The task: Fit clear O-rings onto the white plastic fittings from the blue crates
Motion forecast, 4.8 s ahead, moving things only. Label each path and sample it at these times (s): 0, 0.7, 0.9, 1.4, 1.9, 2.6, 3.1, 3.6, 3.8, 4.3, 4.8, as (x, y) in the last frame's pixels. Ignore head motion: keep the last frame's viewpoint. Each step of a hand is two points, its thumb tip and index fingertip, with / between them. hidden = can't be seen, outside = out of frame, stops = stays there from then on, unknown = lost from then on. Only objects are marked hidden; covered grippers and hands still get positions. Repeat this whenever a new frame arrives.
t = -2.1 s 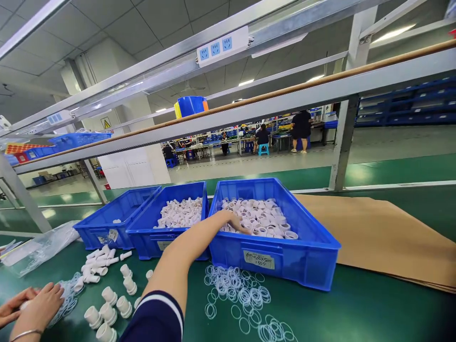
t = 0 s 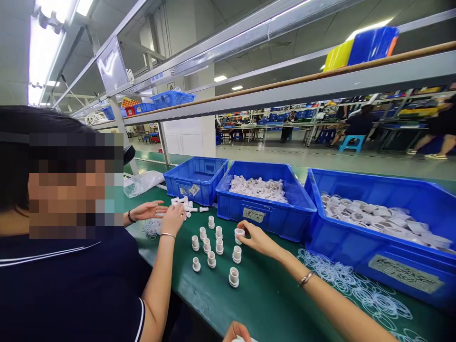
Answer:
bunch of white plastic collars: (242, 339) outside (258, 339) (235, 318) (238, 316) (238, 339) (225, 315) (239, 317) (230, 317) (237, 302) hidden
white plastic fitting: (239, 237) (278, 277) stops
white plastic fitting: (237, 254) (237, 254) (237, 254) (247, 257) (262, 267) hidden hidden hidden (264, 267) stops
white plastic fitting: (234, 276) (234, 276) (234, 276) (234, 276) (234, 276) (234, 276) (258, 288) (264, 293) stops
white plastic fitting: (219, 246) (219, 246) (219, 246) (219, 246) (219, 246) (219, 246) (219, 246) (219, 246) (220, 245) (252, 270) (254, 268)
left hand: (184, 211)/(183, 205) (255, 309)/(275, 316) (237, 293)/(258, 302) (222, 285)/(238, 284) (224, 282)/(244, 295) (221, 296)/(238, 307) (213, 288)/(227, 290) (222, 276)/(239, 284) (215, 278)/(231, 286) (217, 274)/(229, 276) (213, 266)/(229, 266)
right hand: (237, 236)/(239, 232) outside/(259, 318) (256, 289)/(247, 278) (246, 262)/(241, 254) (258, 270)/(253, 261) (248, 283)/(241, 273) (257, 292)/(247, 279) (231, 270)/(228, 268) (224, 249)/(217, 239) (244, 276)/(242, 272) (235, 283)/(232, 284)

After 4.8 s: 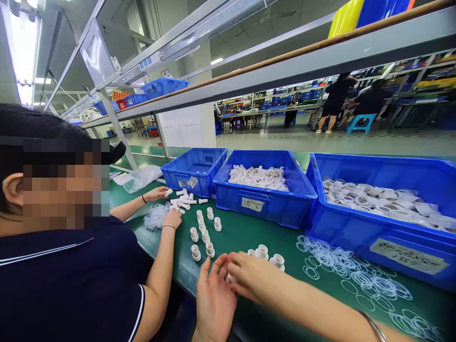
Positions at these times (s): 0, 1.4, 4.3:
white plastic fitting: (217, 224) (271, 236) (377, 317)
left hand: (209, 257)/(225, 256) (240, 237)/(254, 240) (348, 303)/(342, 292)
right hand: (232, 272)/(229, 273) (274, 236)/(275, 240) unknown

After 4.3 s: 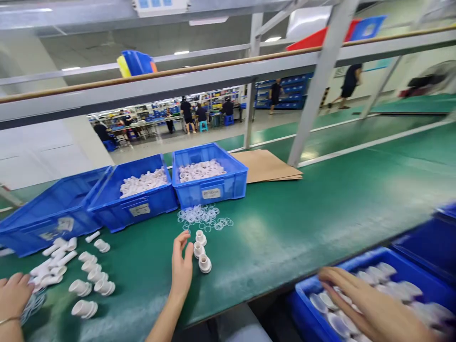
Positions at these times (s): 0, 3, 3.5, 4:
left hand: (189, 242)/(190, 237) (210, 172)/(207, 170) (213, 190)/(214, 179) (219, 186)/(216, 180)
right hand: (326, 289)/(315, 280) (292, 206)/(294, 208) (223, 174)/(225, 172) (222, 170)/(225, 169)

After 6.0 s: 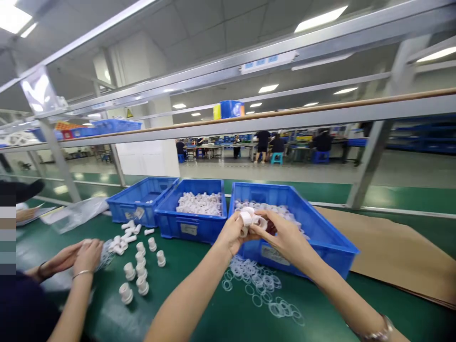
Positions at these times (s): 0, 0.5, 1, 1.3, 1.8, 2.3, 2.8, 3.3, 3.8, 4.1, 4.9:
bunch of white plastic collars: (249, 221) outside outside outside outside outside outside outside outside outside outside
white plastic fitting: (161, 257) (161, 257) (159, 259) (177, 271) (178, 284) stops
white plastic fitting: (142, 285) (142, 285) (142, 285) (142, 285) (142, 285) (140, 285) (171, 288) stops
white plastic fitting: (126, 293) (126, 293) (126, 293) (126, 293) (126, 293) (126, 293) (126, 293) (126, 293) (126, 293) (132, 297) (160, 304)
left hand: (253, 214)/(253, 213) (138, 270)/(149, 268) (71, 232)/(87, 231) (108, 228)/(111, 236) outside outside outside outside (92, 320)/(104, 305) (82, 240)/(92, 237) (138, 240)/(137, 242)
right hand: (252, 224)/(253, 216) (181, 265)/(184, 267) (156, 264)/(158, 259) (177, 278)/(180, 272) outside/(137, 329) (137, 286)/(135, 280) (170, 291)/(164, 287) (127, 324)/(123, 313) (120, 286)/(122, 278) (134, 304)/(131, 298) (139, 299)/(136, 295)

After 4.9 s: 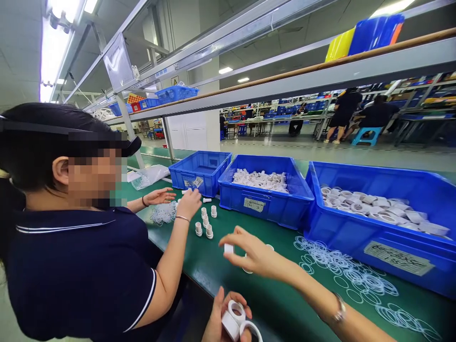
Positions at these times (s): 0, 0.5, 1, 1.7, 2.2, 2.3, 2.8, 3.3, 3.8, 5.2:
bunch of white plastic collars: (238, 322) (229, 321) (227, 316) (233, 287) (211, 287) (206, 286) (207, 282) (219, 279) (202, 293) hidden
white plastic fitting: (214, 211) (215, 215) (216, 219) (259, 260) (255, 243) (255, 243) (255, 243) (255, 243) (255, 243) hidden
white plastic fitting: (209, 231) (209, 231) (209, 231) (209, 231) (209, 231) (209, 231) (212, 232) (243, 243) hidden hidden
white plastic fitting: (199, 229) (199, 229) (199, 229) (199, 229) (199, 229) (199, 229) (199, 229) (199, 229) (198, 227) (232, 255)
left hand: (205, 205)/(204, 207) (226, 214)/(223, 215) (202, 220)/(189, 218) (224, 269)/(232, 268) unknown
right hand: (226, 254)/(222, 250) (238, 234)/(239, 234) (212, 220)/(214, 215) (246, 266)/(239, 255) (226, 281)/(221, 275) (218, 248)/(218, 247) (212, 236)/(213, 233) (227, 267)/(226, 263) (199, 230)/(198, 228) (209, 231)/(210, 228)

